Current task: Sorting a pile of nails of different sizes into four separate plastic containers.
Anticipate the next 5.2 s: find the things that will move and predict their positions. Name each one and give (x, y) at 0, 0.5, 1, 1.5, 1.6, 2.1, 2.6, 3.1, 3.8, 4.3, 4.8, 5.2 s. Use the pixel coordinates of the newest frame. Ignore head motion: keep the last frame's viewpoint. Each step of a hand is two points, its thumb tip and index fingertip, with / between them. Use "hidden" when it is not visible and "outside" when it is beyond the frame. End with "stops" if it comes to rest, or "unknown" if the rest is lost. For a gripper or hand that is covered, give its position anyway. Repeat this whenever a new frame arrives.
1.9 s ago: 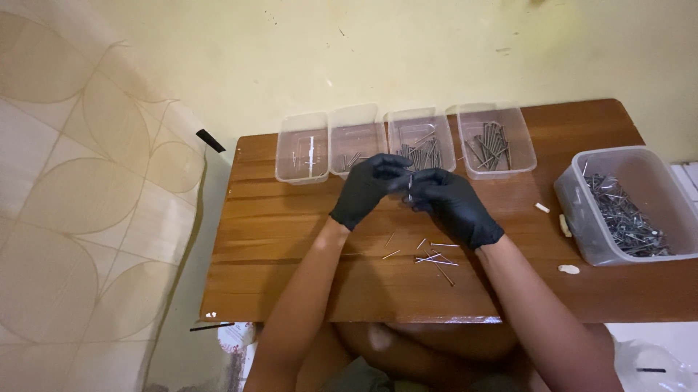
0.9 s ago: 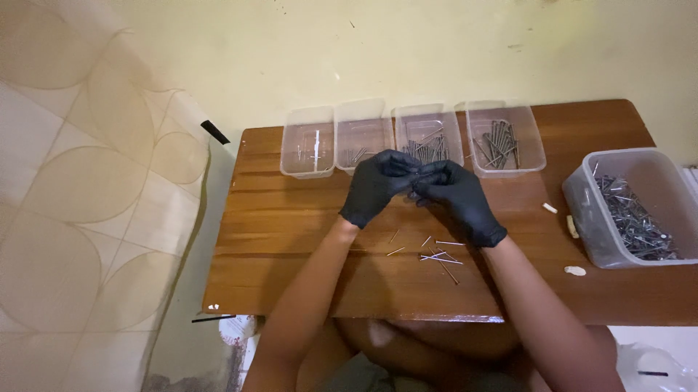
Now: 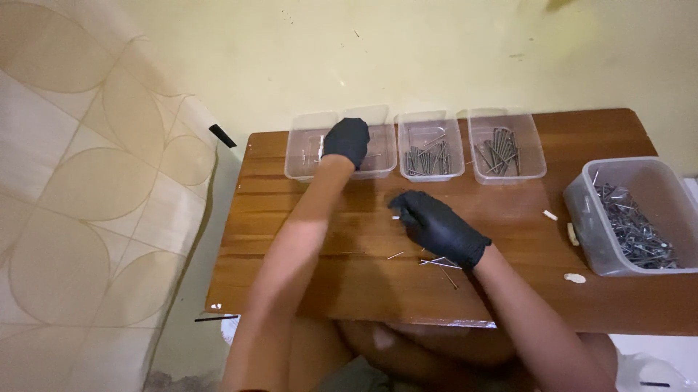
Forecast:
small thin nail: (396, 218) (397, 212) (404, 199) (412, 189) (414, 186) (412, 186) (417, 183) (416, 187) hidden hidden hidden hidden
short shiny nail: (395, 256) (395, 256) (395, 256) (395, 256) (395, 256) (395, 256) (395, 256) (395, 256) (394, 255) (388, 218) (389, 218) (405, 195)
left hand: (358, 144)/(360, 139) (362, 141)/(362, 143) (366, 131)/(370, 122) (393, 157)/(398, 143) (405, 174)/(404, 159) (412, 178)/(406, 163) (410, 170)/(410, 165) (417, 182)/(416, 173) (377, 154)/(377, 147) (366, 145)/(364, 147) (374, 143)/(373, 143) (393, 156)/(394, 144)
right hand: (405, 219)/(398, 214) (401, 215)/(401, 210) (406, 210)/(405, 201) (413, 201)/(415, 187) (414, 197)/(418, 183) (418, 200)/(418, 186) (420, 196)/(421, 184) (416, 201)/(415, 188) (387, 263)/(395, 255) (397, 226)/(395, 224) (396, 222)/(392, 216) (411, 197)/(411, 195)

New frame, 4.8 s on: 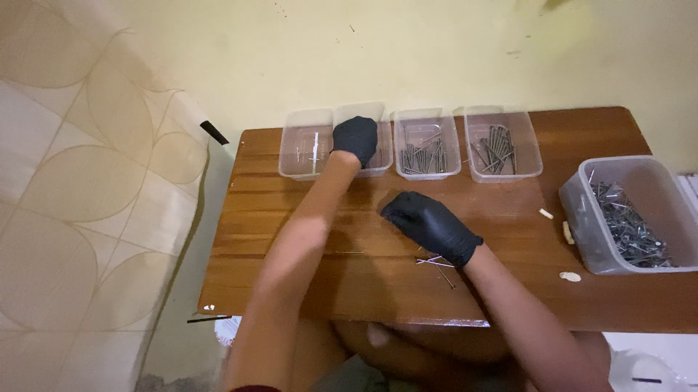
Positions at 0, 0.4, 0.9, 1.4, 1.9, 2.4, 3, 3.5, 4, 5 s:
short shiny nail: (384, 215) (400, 192) (409, 186) (402, 181) hidden hidden hidden hidden hidden hidden
short dark nail: hidden hidden hidden hidden hidden (356, 211) (371, 205) (394, 167) (393, 165) hidden
thin steel nail: (354, 254) (354, 254) (354, 254) hidden hidden hidden hidden hidden hidden (371, 248)
left hand: (369, 139)/(368, 139) (387, 152)/(389, 140) (408, 184)/(406, 172) (402, 177)/(403, 169) (366, 125)/(358, 120) (356, 136)/(355, 138) (361, 129)/(362, 132) (388, 166)/(383, 158) (391, 162)/(388, 154) (420, 140)/(424, 134)
right hand: (390, 219)/(386, 213) (406, 194)/(405, 191) (411, 195)/(415, 182) (404, 191)/(409, 182) (337, 267)/(340, 254) (358, 217)/(361, 210) (368, 218)/(368, 210) (398, 177)/(399, 165) (393, 170)/(396, 162) (379, 259)/(378, 249)

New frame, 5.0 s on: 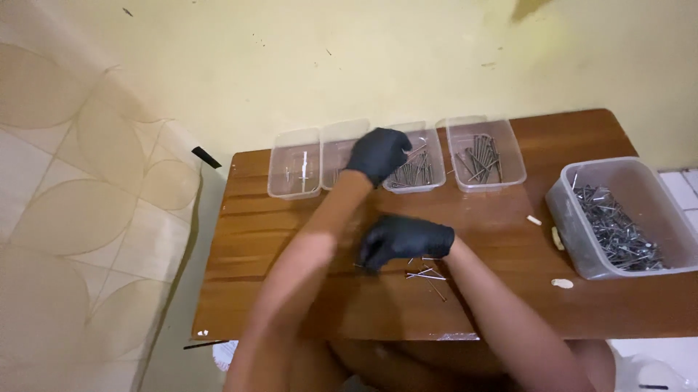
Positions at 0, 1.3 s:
thin steel nail: (358, 265) (381, 185)
left hand: (403, 156)/(406, 150) (381, 183)/(375, 169)
right hand: (366, 275)/(366, 265) (385, 188)/(387, 178)

